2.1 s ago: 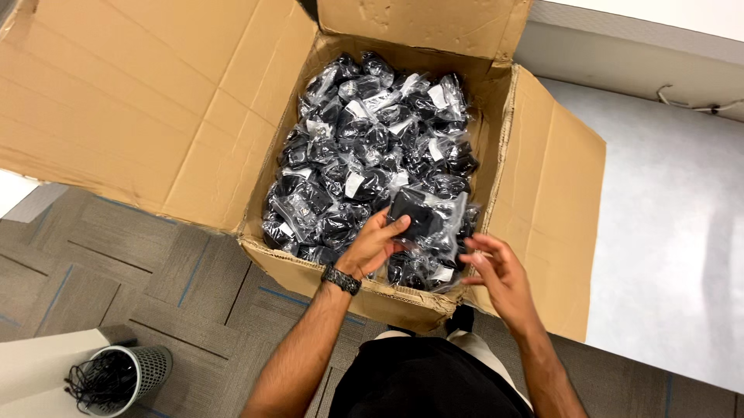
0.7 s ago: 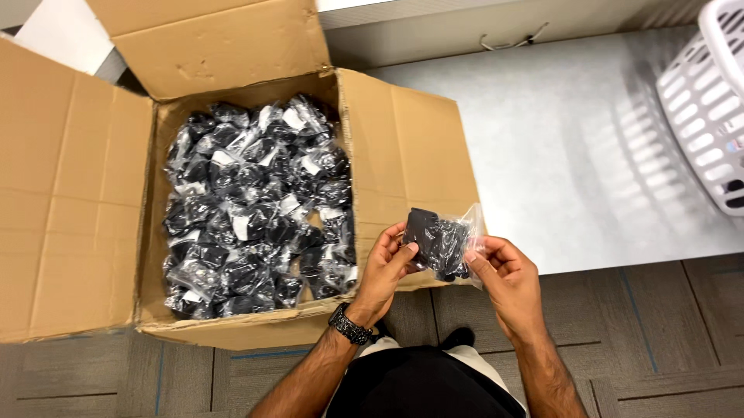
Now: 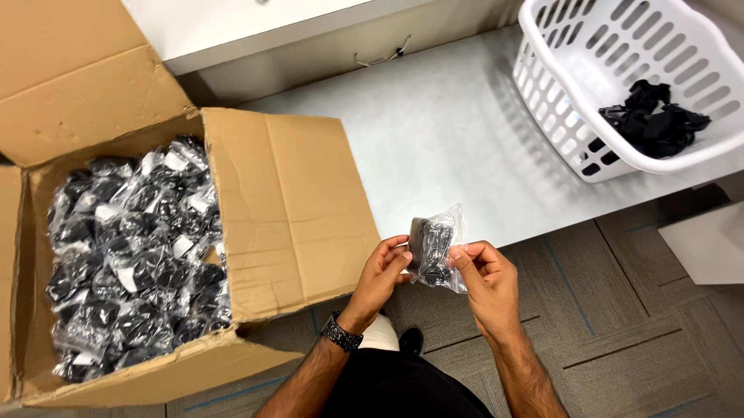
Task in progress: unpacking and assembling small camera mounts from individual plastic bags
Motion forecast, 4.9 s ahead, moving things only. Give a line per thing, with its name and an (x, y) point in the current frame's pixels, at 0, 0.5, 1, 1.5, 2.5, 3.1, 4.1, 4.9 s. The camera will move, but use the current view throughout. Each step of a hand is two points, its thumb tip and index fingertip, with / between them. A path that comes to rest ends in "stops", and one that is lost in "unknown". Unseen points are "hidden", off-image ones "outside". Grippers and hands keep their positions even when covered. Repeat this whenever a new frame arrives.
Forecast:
clear plastic bag: (437, 248) (468, 185) (461, 154) (476, 148) (494, 155) (479, 160) (475, 168) (482, 167)
black head strap with mount: (429, 245) (464, 185) (453, 149) (471, 144) (494, 155) (481, 162) (477, 170) (483, 169)
left hand: (408, 255)/(407, 238) (483, 201)/(478, 201) (469, 159)/(474, 165) (491, 144)/(487, 148) (494, 147)/(495, 159) (484, 149)/(488, 165) (469, 158)/(474, 172) (480, 157)/(480, 172)
right hand: (451, 248)/(454, 256) (482, 211)/(479, 210) (482, 166)/(479, 156) (498, 157)/(491, 143) (515, 150)/(507, 140) (497, 170)/(490, 161) (488, 167)/(496, 162) (496, 164)/(489, 167)

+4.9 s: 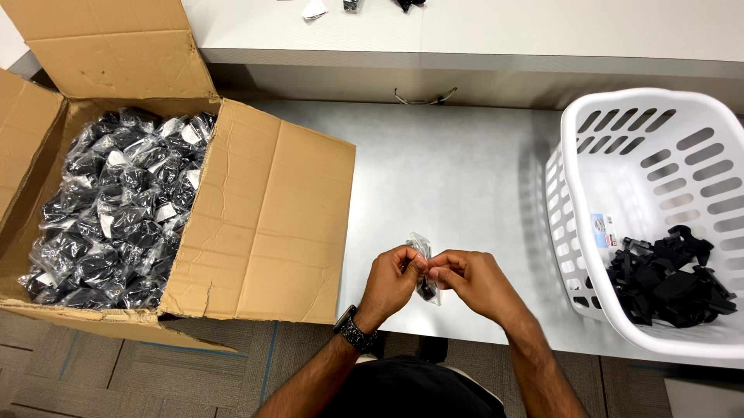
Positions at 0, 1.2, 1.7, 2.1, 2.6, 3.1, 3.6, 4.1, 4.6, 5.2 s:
clear plastic bag: (423, 267) (433, 262) (430, 257) (453, 247) (434, 254) (432, 256) (427, 240) (436, 240) stops
black head strap with mount: (423, 269) (434, 267) (429, 257) (456, 244) (423, 255) (425, 256) (424, 239) (433, 241) stops
left hand: (426, 256)/(423, 269) (432, 270)/(436, 277) (430, 264)/(432, 277) (413, 262)/(417, 275) (415, 244)/(421, 244) (416, 247)/(415, 238) (441, 264)/(435, 260) (438, 263)/(431, 261) (433, 259)/(430, 261) (408, 245)/(406, 247)
right hand: (433, 271)/(428, 271) (438, 268)/(448, 270) (439, 264)/(454, 266) (475, 245)/(486, 251) (462, 256)/(458, 242) (456, 257)/(460, 243) (442, 258)/(452, 253) (444, 256)/(456, 250) (438, 257)/(454, 255) (462, 249)/(472, 252)

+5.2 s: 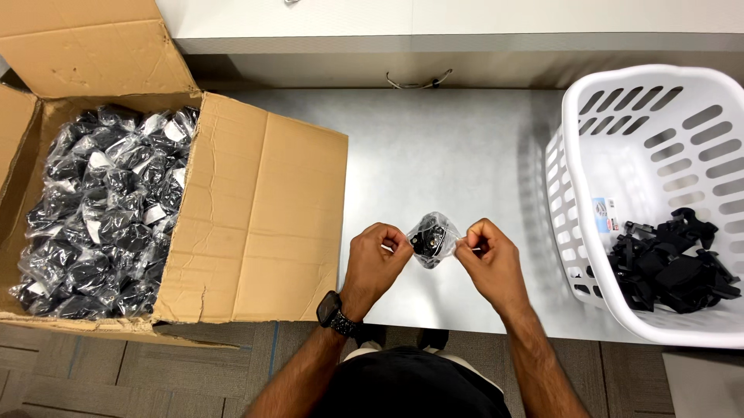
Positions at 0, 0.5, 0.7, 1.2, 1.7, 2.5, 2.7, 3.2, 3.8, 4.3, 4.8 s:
clear plastic bag: (432, 239) (423, 252) (429, 246) (422, 246) (426, 245) (413, 253) (413, 258) (394, 259) stops
black head strap with mount: (429, 240) (415, 251) (413, 244) (413, 246) (423, 244) (408, 251) (406, 256) (388, 259) stops
plastic-wrapped phone clamp: hidden hidden hidden hidden hidden hidden hidden (441, 192) (434, 181) (442, 166) (450, 166)
left hand: (405, 244)/(403, 247) (400, 229)/(423, 236) (392, 225)/(413, 231) (397, 232)/(397, 232) (411, 233)/(412, 235) (390, 246)/(393, 246) (392, 253)/(392, 255) (369, 257)/(369, 259) stops
right hand: (461, 246)/(472, 249) (456, 251)/(443, 249) (458, 253)/(451, 243) (443, 246)/(439, 242) (448, 230)/(439, 238) (428, 247)/(431, 245) (431, 248)/(429, 247) (460, 245)/(459, 246) (426, 251)/(421, 250) (444, 232)/(443, 227) (416, 246)/(409, 245)

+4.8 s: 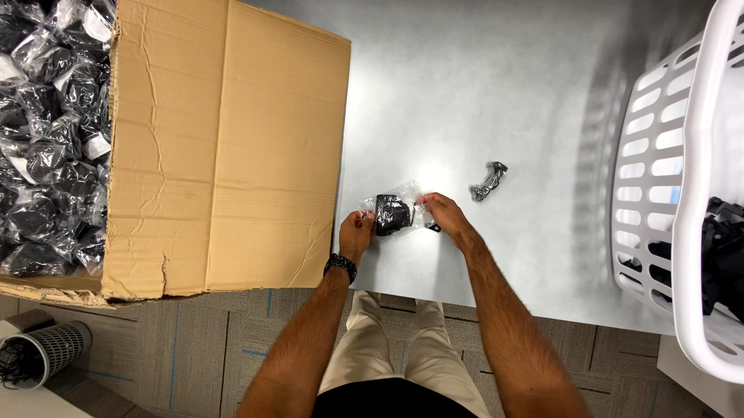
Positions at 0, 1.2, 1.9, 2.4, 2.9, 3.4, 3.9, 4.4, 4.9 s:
clear plastic bag: (394, 210) (399, 203) (371, 201) (373, 181) (373, 182) (373, 179) (373, 179) (373, 179) (379, 190)
black head strap with mount: (393, 214) (409, 204) (458, 196) (476, 193) stops
black thumb screw: hidden hidden (431, 204) (430, 203) (433, 214) (460, 234) (472, 239) hidden hidden
small white paper slip: (418, 214) hidden (419, 207) (419, 207) (419, 207) (419, 207) (426, 208) (440, 213) (443, 200)
left hand: (371, 214)/(371, 214) (373, 197)/(376, 195) (342, 201)/(345, 198) (358, 197)/(354, 193) (351, 206)/(332, 201) (394, 228)/(390, 216) (425, 217)/(420, 210) (432, 210)/(434, 207) (379, 167)/(380, 160)
right hand: (426, 205)/(417, 201) (412, 206)/(421, 207) (457, 196)/(476, 194) (429, 221)/(422, 209) (442, 226)/(440, 221) (466, 243)/(465, 233) (465, 236)/(469, 234) (439, 211)/(444, 205) (454, 203)/(456, 197)

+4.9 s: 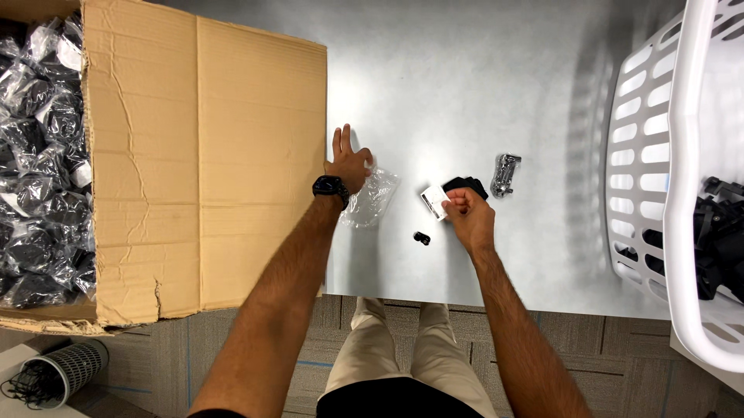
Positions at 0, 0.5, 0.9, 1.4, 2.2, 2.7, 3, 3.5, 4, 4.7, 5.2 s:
clear plastic bag: (371, 195) (371, 204) (392, 201) (395, 193) (355, 197) stops
black head strap with mount: (466, 187) (466, 187) (466, 187) (466, 187) (454, 199) (437, 201) (441, 198) (445, 208) (444, 210) (385, 228) (388, 250)
small black mount adapter: (422, 238) (422, 238) (422, 238) (422, 238) (422, 238) (422, 238) (422, 238) (422, 238) (422, 238) (422, 238) (442, 216)
small white paper slip: (435, 202) (425, 171) (397, 180) (395, 200) (368, 203) (368, 203) (368, 203) (368, 203) (368, 203) (368, 203) hidden
left hand: (368, 172)/(369, 165) (375, 186)/(372, 184) (380, 197)/(382, 197) (386, 187)/(387, 188) (441, 216)/(432, 201) (442, 197)/(431, 194) (443, 210)/(436, 192) (432, 218)/(433, 196) (419, 216)/(410, 217) (362, 192)/(369, 220) (384, 212)/(380, 196)
right hand: (446, 204)/(448, 197) (436, 174)/(439, 165) (408, 178)/(406, 170) (422, 177)/(419, 175) (456, 206)/(467, 198) (444, 221)/(448, 209) (446, 221)/(446, 202) (456, 210)/(457, 198) (471, 201)/(471, 193) (427, 241)/(428, 223) (432, 219)/(439, 212)

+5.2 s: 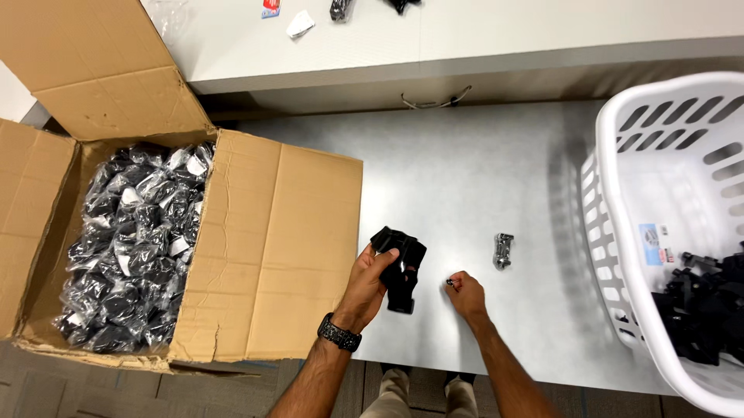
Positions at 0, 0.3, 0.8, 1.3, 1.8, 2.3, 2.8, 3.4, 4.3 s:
black head strap with mount: (399, 265) (398, 260) (400, 272) (388, 269) (387, 272) (376, 274) (375, 276) (370, 279) (360, 293)
small black mount adapter: (452, 282) (477, 254) (455, 261) (436, 266) (434, 266) (429, 281) (428, 283) (430, 284) (424, 291)
left hand: (398, 251)/(396, 242) (393, 244)/(407, 242) (411, 258)/(418, 284) (410, 259)/(408, 288) (410, 265)/(408, 292) (405, 271)/(403, 259) (411, 274)/(402, 261) (421, 282)/(401, 259) (410, 289)/(403, 283)
right hand: (445, 287)/(451, 282) (472, 260)/(481, 248) (459, 264)/(465, 249) (437, 265)/(439, 249) (442, 259)/(447, 266) (436, 282)/(441, 263) (436, 290)/(440, 266) (438, 286)/(439, 268) (431, 288)/(432, 270)

